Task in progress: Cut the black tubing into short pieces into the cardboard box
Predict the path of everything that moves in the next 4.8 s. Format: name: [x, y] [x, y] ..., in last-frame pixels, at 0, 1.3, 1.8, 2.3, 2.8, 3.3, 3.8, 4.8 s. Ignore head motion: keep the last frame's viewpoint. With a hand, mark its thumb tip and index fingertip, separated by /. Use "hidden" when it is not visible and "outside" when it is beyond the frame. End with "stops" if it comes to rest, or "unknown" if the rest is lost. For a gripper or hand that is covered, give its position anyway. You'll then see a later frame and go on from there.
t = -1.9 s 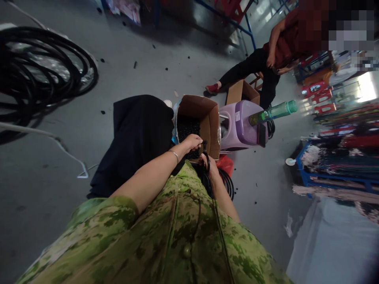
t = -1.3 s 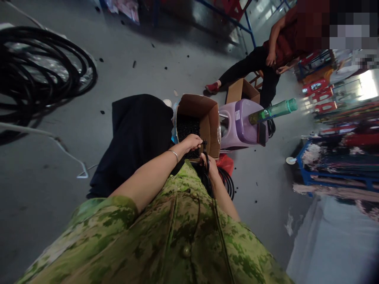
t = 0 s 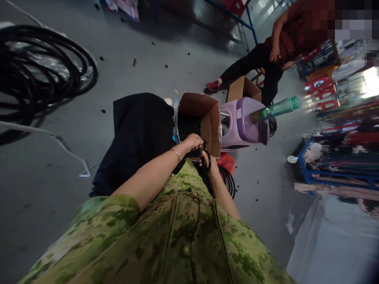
black-handled scissors: [207, 155] [200, 159] [203, 160] [208, 158] stops
black tubing: [200, 146] [193, 152] [200, 142] [202, 142] [201, 146] stops
right hand: [202, 151]/[200, 159] [196, 156]/[196, 167] [200, 156]/[197, 164] [205, 156]/[202, 163] [205, 155]/[202, 161] [204, 156]/[202, 161] [204, 156]/[202, 161] [203, 157]/[203, 164]

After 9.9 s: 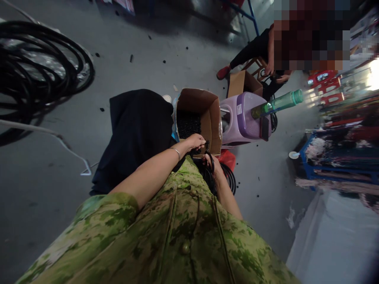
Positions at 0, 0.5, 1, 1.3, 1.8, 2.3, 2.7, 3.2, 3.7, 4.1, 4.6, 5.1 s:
black-handled scissors: [209, 155] [210, 155] [209, 155] [209, 155] [209, 155] [209, 155] [207, 156] [208, 154] [209, 152] [206, 152] [201, 154] [201, 156]
right hand: [205, 154]/[202, 158] [206, 154]/[202, 158] [204, 154]/[202, 158] [204, 154]/[202, 156] [204, 155]/[201, 157] [205, 155]/[202, 159] [201, 157]/[203, 166] [203, 152]/[203, 162] [205, 150]/[202, 158] [203, 148]/[199, 156] [197, 152]/[197, 161] [197, 153]/[196, 160]

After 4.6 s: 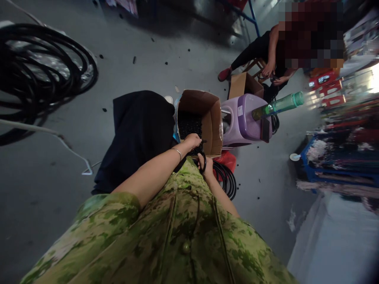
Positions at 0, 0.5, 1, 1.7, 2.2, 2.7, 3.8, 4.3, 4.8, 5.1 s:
black-handled scissors: [202, 155] [202, 157] [210, 155] stops
black tubing: [197, 147] [200, 143] stops
right hand: [198, 153]/[198, 162] [198, 154]/[197, 161] [206, 155]/[203, 159] [206, 155]/[204, 161] [207, 155]/[203, 160] [205, 155]/[204, 163] [205, 150]/[203, 157] [201, 153]/[202, 160] stops

